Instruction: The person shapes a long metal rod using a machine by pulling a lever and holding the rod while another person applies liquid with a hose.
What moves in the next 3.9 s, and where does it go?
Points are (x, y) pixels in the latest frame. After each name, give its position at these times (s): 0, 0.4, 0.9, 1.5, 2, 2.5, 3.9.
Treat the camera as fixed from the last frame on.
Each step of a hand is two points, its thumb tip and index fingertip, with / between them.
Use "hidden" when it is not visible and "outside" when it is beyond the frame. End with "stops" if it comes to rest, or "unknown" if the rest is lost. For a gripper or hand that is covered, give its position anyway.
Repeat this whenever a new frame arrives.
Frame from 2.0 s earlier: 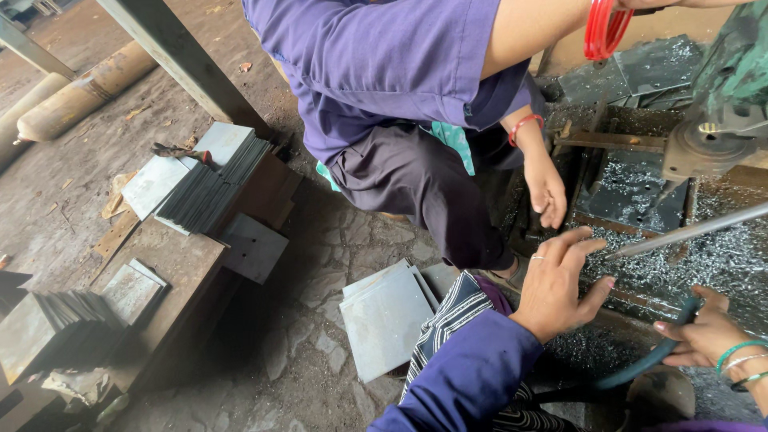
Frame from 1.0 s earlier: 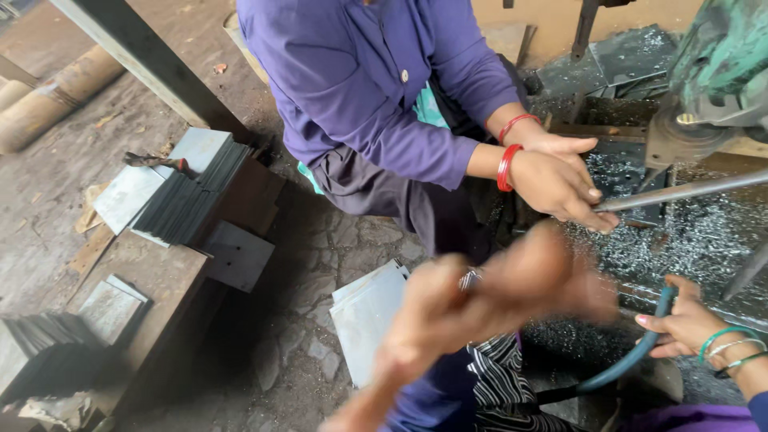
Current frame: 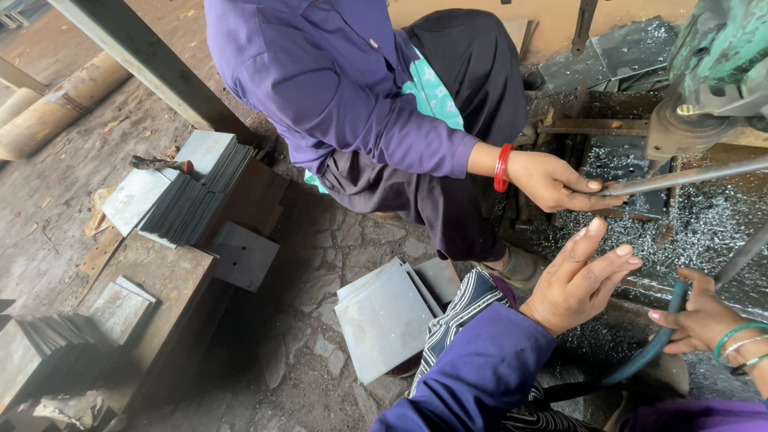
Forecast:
teal rubber hose: (648, 353) (648, 358) (635, 359) (635, 372) (631, 371) (635, 367) (624, 369)
left hand: (631, 269)/(624, 248) (649, 294)/(629, 252) (648, 301)/(632, 290) (600, 335)/(596, 298) (597, 339)/(589, 307) (601, 342)/(589, 312) (634, 232)/(646, 241)
right hand: (653, 315)/(684, 276) (657, 317)/(690, 275) (660, 314)/(693, 272) (653, 320)/(683, 278) (653, 318)/(683, 277) (653, 319)/(683, 277) (644, 314)/(666, 269)

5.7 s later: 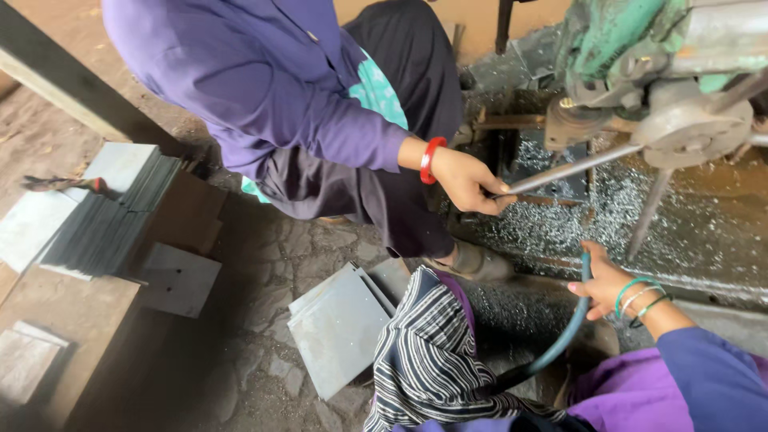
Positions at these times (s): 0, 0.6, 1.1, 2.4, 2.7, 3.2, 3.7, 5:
teal rubber hose: (564, 340) (576, 312) (580, 319) (592, 333) (593, 331) (590, 332) (590, 336) (591, 372)
left hand: (545, 296)/(558, 290) (573, 345)/(534, 324) (573, 366)/(547, 357) (586, 380)/(564, 362) (586, 383)/(567, 364) (584, 381)/(569, 361) (583, 383)/(563, 364) (559, 315)/(546, 304)
right hand: (568, 286)/(582, 243) (572, 269)/(590, 230) (581, 254)/(594, 229) (568, 258)/(577, 236) (571, 258)/(581, 235) (566, 257)/(576, 234) (569, 258)/(579, 235) (576, 267)/(584, 242)

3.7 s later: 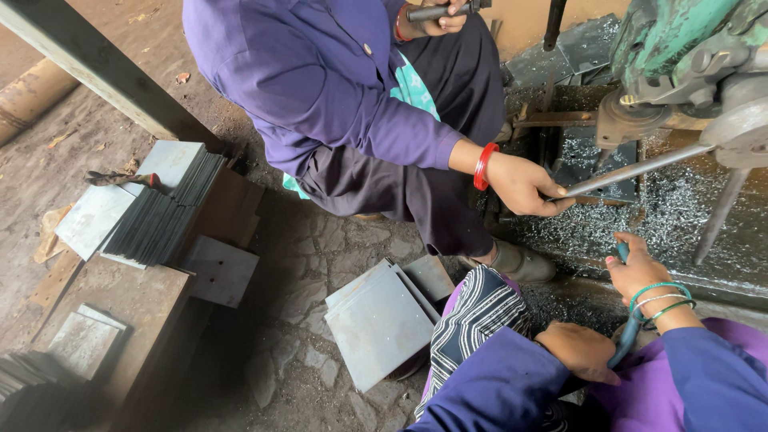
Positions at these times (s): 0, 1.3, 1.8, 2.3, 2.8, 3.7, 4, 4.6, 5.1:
teal rubber hose: (626, 340) (626, 377) (622, 359) (633, 360) (636, 371) (661, 379) (663, 388) (652, 396) (637, 396)
left hand: (617, 387)/(596, 367) (597, 315)/(583, 303) (293, 278)/(360, 155) (283, 217)/(315, 186) (469, 132)/(368, 93) (598, 358)/(590, 332) (624, 350)/(615, 317) (620, 363)/(608, 338) (608, 356)/(596, 331)
right hand: (608, 259)/(620, 236) (614, 269)/(624, 244) (606, 263)/(614, 239) (610, 266)/(618, 242) (611, 275)/(617, 252) (630, 288)/(638, 264) (633, 295)/(640, 269) (630, 295)/(638, 268) (623, 291)/(631, 264)

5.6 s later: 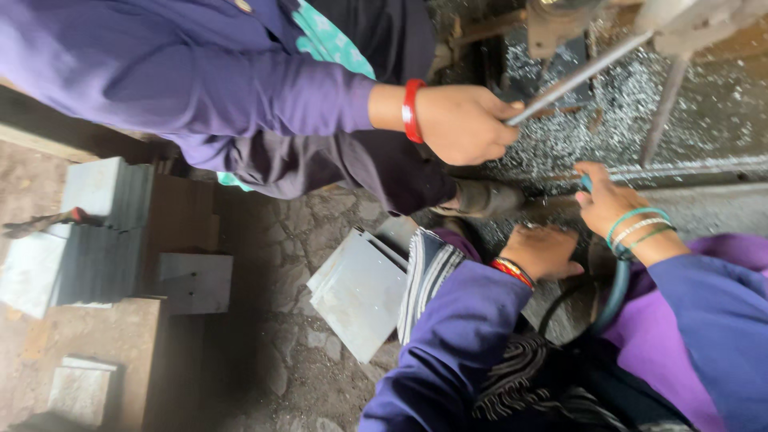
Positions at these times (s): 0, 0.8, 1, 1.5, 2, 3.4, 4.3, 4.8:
teal rubber hose: (617, 295) (612, 278) (617, 275) (619, 277) (611, 281) (626, 303) (612, 297) (614, 299)
right hand: (579, 195)/(584, 163) (596, 171)/(606, 145) (599, 173)/(609, 148) (599, 173)/(610, 147) (594, 179)/(606, 152) (602, 193)/(610, 164) (581, 192)/(589, 163) (584, 194)/(591, 165)

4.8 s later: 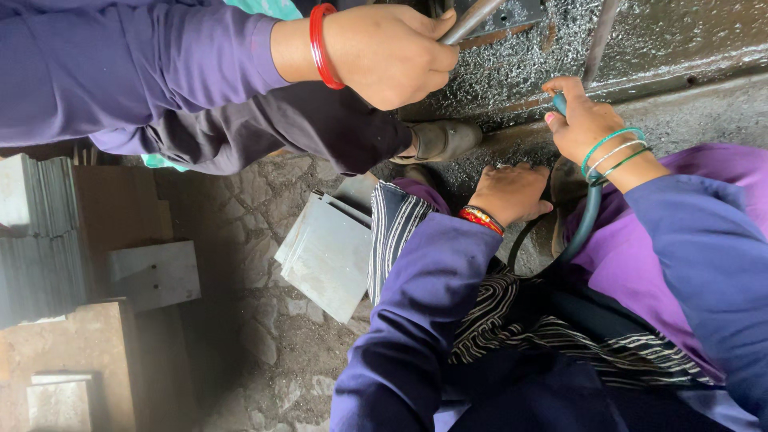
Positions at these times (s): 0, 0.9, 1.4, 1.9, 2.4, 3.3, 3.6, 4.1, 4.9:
teal rubber hose: (587, 224) (606, 213) (608, 208) (608, 209) (609, 214) (597, 211) stops
left hand: (549, 210)/(536, 181) (551, 204)/(535, 181) (548, 201)/(534, 181) (552, 201)/(538, 178) (554, 205)/(539, 182) (544, 195)/(532, 168) (547, 198)/(534, 170) (546, 202)/(533, 173) (526, 181)/(519, 146)
right hand: (550, 118)/(555, 84) (561, 111)/(565, 77) (567, 110)/(571, 79) (563, 114)/(566, 83) (562, 119)/(565, 88) (553, 112)/(557, 78) (554, 115)/(557, 81) (552, 118)/(554, 82) (543, 119)/(544, 85)

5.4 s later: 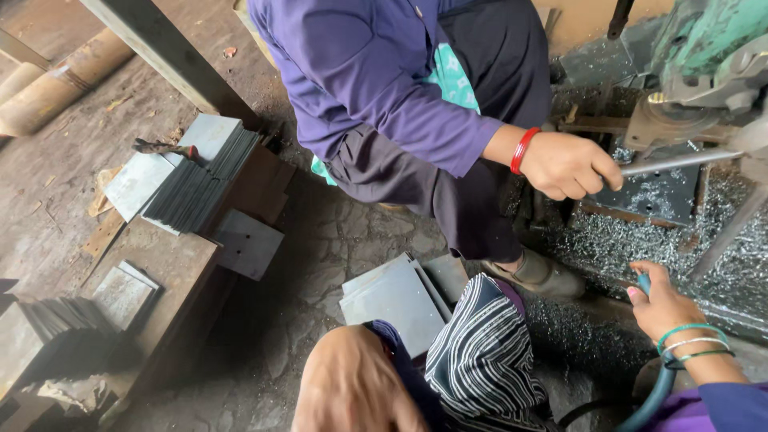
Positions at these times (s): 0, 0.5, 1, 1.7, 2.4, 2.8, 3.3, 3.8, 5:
teal rubber hose: (660, 389) (661, 396) (683, 406) (685, 414) outside outside outside outside (588, 306)
left hand: (464, 211)/(414, 151) (462, 163)/(391, 95) (469, 151)/(381, 125) (646, 319)/(636, 277) (598, 346)/(589, 318) (613, 339)/(608, 307) (619, 340)/(610, 310) (615, 340)/(607, 310) (593, 324)/(572, 328)
right hand: (632, 293)/(639, 269) (635, 295)/(644, 269) (654, 297)/(664, 271) (663, 295)/(674, 269) (676, 314)/(688, 289) (671, 314)/(684, 289) (671, 313)/(685, 288) (665, 310)/(679, 289) (598, 268)/(597, 268)

